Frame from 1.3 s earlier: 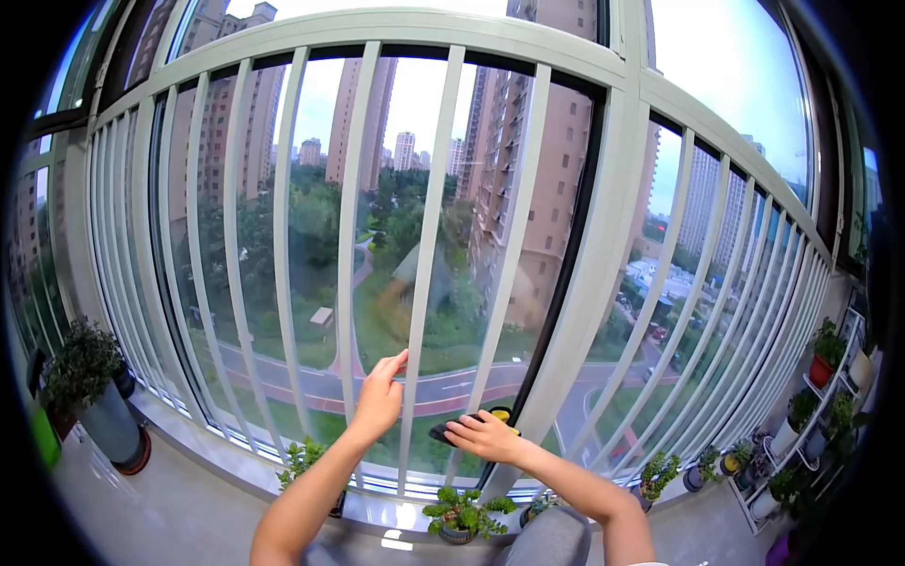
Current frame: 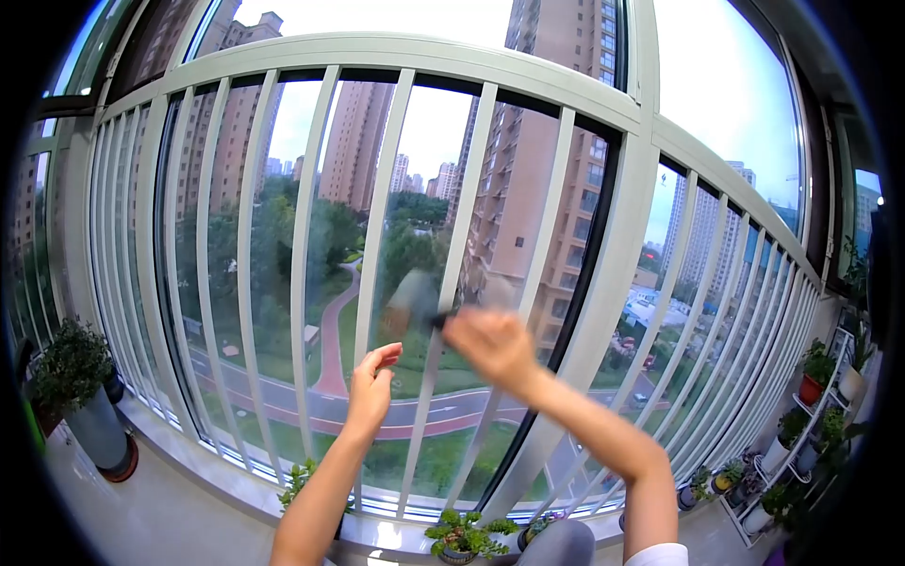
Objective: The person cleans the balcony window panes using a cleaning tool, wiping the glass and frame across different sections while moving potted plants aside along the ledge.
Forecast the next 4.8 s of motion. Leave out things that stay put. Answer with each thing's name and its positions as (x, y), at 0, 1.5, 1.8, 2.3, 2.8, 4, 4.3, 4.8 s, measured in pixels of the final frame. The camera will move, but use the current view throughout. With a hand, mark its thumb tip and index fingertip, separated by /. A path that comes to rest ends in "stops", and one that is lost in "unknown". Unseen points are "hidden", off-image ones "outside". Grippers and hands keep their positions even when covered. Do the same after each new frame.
dark gray and yellow cleaning cloth: (452, 323) (473, 371) (490, 286) (452, 402) (460, 351) (430, 476) (426, 484) (416, 481)
left hand: (387, 371)/(399, 346) (412, 379)/(430, 351) (411, 381)/(430, 351) (405, 383)/(427, 350) (402, 381)/(428, 353) (378, 458)/(407, 439) (380, 460)/(408, 443) (379, 462)/(409, 447)
right hand: (467, 341)/(450, 327) (455, 391)/(458, 363) (486, 301)/(488, 262) (431, 413)/(441, 391) (450, 365)/(467, 337) (427, 475)/(449, 474) (421, 488)/(443, 482) (408, 485)/(429, 473)

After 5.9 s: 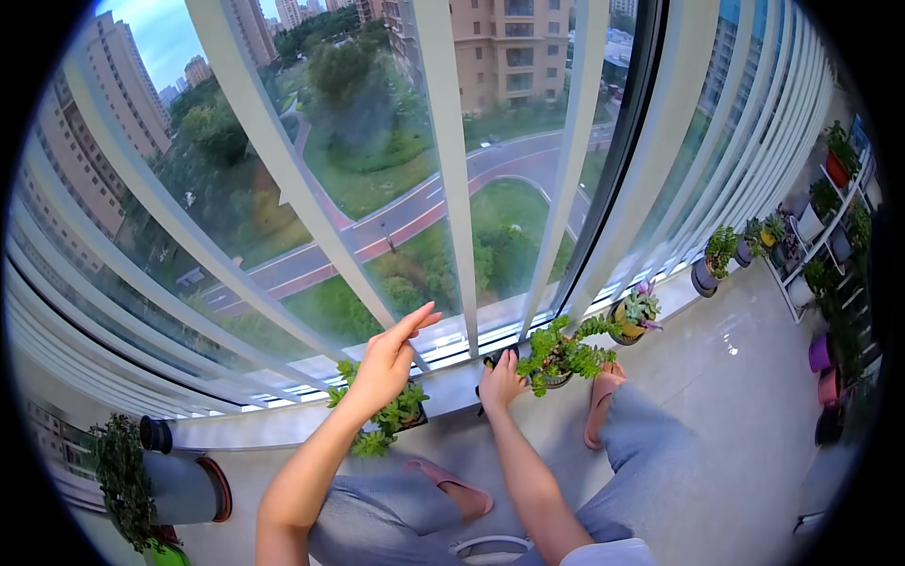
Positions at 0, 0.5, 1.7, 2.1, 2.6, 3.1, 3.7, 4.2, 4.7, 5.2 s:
dark gray and yellow cleaning cloth: (496, 364) (482, 362) (496, 372) (470, 373) (484, 390) (489, 372) (478, 414) outside (237, 257) hidden
left hand: (405, 343)/(432, 301) (407, 340)/(431, 304) (448, 332)/(476, 294) (428, 333)/(448, 296) (410, 340)/(434, 304) (413, 342)/(435, 308) (417, 390)/(431, 358) outside/(331, 551) (129, 374)/(104, 273) (204, 267)/(134, 218)
right hand: (493, 368)/(506, 350) (482, 361)/(483, 346) (492, 373)/(487, 362) (461, 377)/(458, 369) (459, 367)/(464, 356) (482, 359)/(483, 347) (495, 379)/(473, 372) (529, 505)/(514, 463) (303, 199)/outside unknown

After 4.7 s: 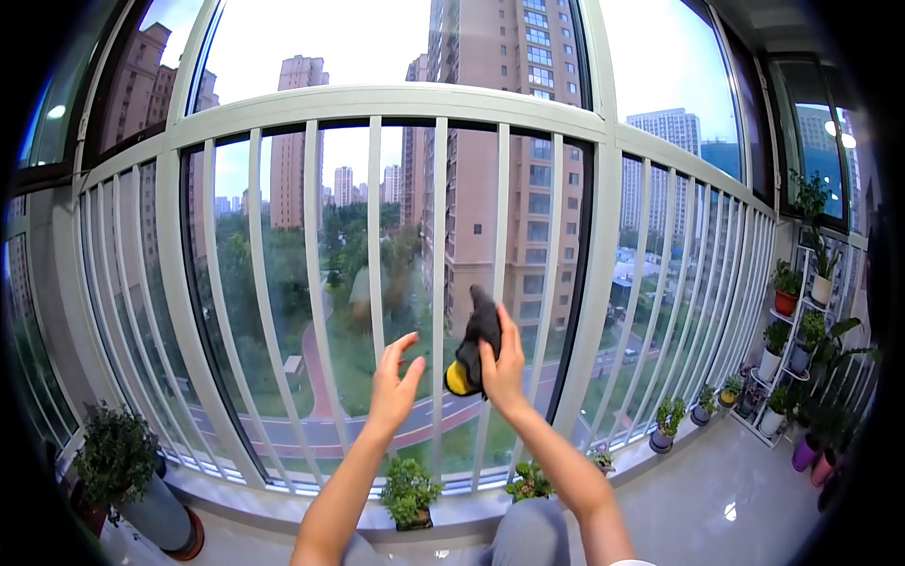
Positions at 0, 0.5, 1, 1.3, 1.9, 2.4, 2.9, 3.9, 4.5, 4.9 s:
dark gray and yellow cleaning cloth: (474, 347) (457, 167) (457, 372) (456, 215) (463, 365) (459, 339) (429, 230) (434, 406) (453, 348) (454, 457)
left hand: (421, 362)/(415, 338) (389, 362)/(368, 326) (386, 366)/(368, 327) (385, 366)/(367, 327) (387, 373)/(366, 334) (388, 383)/(366, 345) (388, 385)/(366, 347) (381, 429)/(377, 397) (374, 439)/(375, 400) (372, 442)/(376, 402)
right hand: (485, 342)/(501, 306) (457, 166)/(454, 139) (451, 381)/(446, 363) (457, 219)/(456, 190) (455, 371)/(470, 350) (465, 338)/(482, 314) (424, 231)/(440, 197) (421, 413)/(431, 396) (451, 352)/(456, 330) (446, 459)/(441, 447)

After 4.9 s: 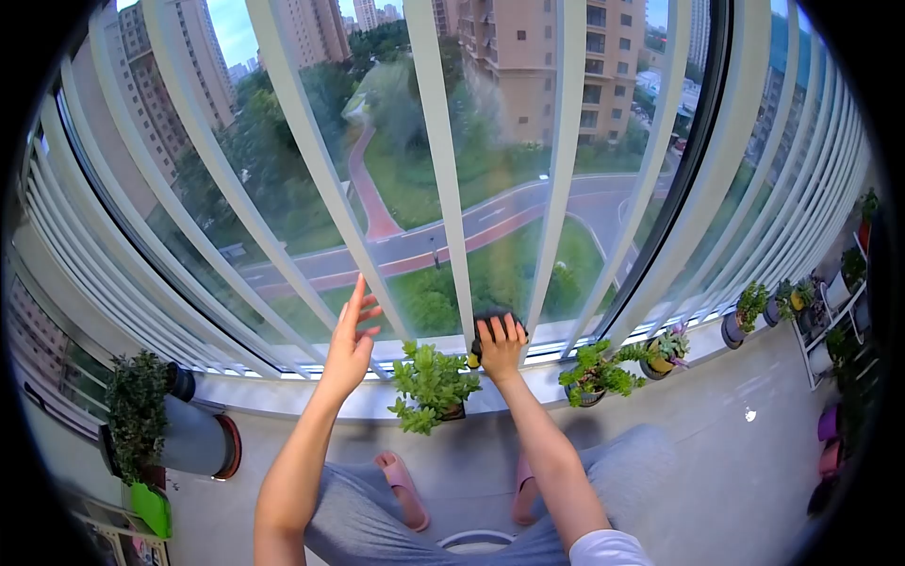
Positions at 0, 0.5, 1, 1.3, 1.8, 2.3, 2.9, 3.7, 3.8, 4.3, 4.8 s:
dark gray and yellow cleaning cloth: (493, 334) (494, 356) (494, 264) (495, 340) (493, 391) (507, 394) (528, 396) (491, 416) (512, 399) (478, 404) (386, 418)
leafy green plant in a square dark pot: (436, 386) (436, 386) (436, 386) (436, 386) (436, 386) (436, 386) (436, 386) (435, 391) (435, 390) (378, 439) (325, 455)
left hand: (363, 340)/(361, 276) (373, 340)/(372, 313) (398, 363)/(399, 364) (393, 361)/(393, 363) (390, 341)/(389, 333) (384, 341)/(388, 323) (367, 384)/(369, 369) (419, 415)/(428, 412) (423, 415)/(430, 412) (364, 433)/(375, 425) (317, 449)/(325, 438)
right hand: (482, 335)/(476, 319) (493, 366)/(483, 347) (485, 272)/(478, 246) (486, 341)/(477, 328) (487, 380)/(486, 366) (498, 381)/(498, 363) (532, 383)/(538, 371) (490, 403)/(480, 388) (517, 394)/(518, 374) (476, 393)/(479, 377) (376, 421)/(363, 414)

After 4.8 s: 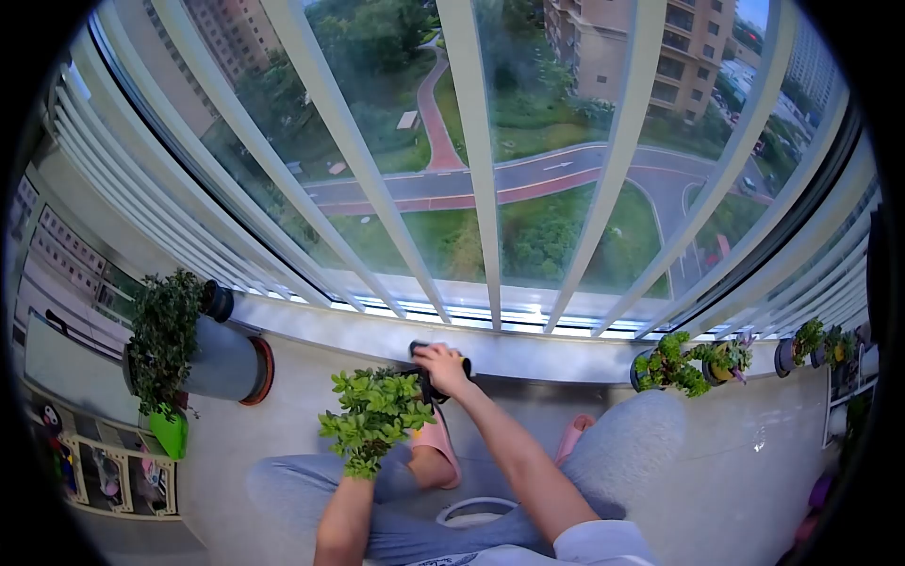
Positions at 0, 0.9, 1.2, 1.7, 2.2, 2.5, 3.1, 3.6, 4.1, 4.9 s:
dark gray and yellow cleaning cloth: (441, 368) (556, 419) (557, 407) (540, 360) (460, 274) (469, 234) (494, 203) (464, 155) hidden hidden
leafy green plant in a square dark pot: (379, 415) (465, 356) (458, 346) stops
left hand: (362, 397)/(373, 385) (445, 369)/(456, 363) (443, 374)/(447, 367) (337, 314)/(359, 320) (434, 237)/(459, 188) (450, 236)/(443, 157) (453, 202)/(506, 235) (419, 169)/(414, 77) (344, 144)/(317, 104) (340, 151)/(316, 101)
right hand: (431, 369)/(417, 359) (555, 404)/(535, 401) (556, 392)/(536, 384) (575, 319)/(577, 239) (493, 325)/(604, 131) (535, 257)/(541, 188) (542, 210)/(544, 174) (470, 164)/(486, 69) unknown

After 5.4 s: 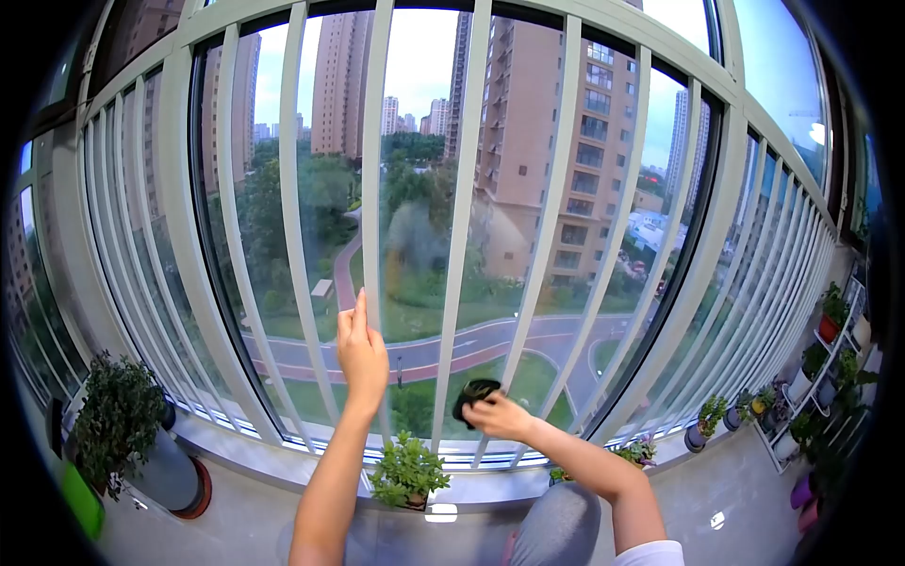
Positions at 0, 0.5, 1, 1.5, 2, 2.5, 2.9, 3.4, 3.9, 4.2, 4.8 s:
dark gray and yellow cleaning cloth: (478, 400) (527, 82) (491, 388) (498, 206) (468, 159) (451, 405) (521, 245) (472, 448) (468, 475) (511, 487) (505, 491)
left hand: (366, 330)/(361, 292) (363, 328)/(361, 292) (368, 332)/(360, 292) (368, 335)/(361, 297) (358, 333)/(364, 301) (362, 352)/(361, 313) (369, 391)/(369, 365) (362, 404)/(371, 378) (374, 470)/(378, 470) (380, 476)/(388, 481) (381, 480)/(387, 479)
right hand: (478, 419)/(466, 410) (533, 94)/(505, 85) (488, 409)/(482, 404) (514, 218)/(495, 187) (470, 169)/(447, 146) (461, 412)/(442, 403) (502, 259)/(488, 232) (458, 458)/(446, 444) (465, 477)/(466, 468) (509, 484)/(515, 475) (504, 499)/(501, 486)

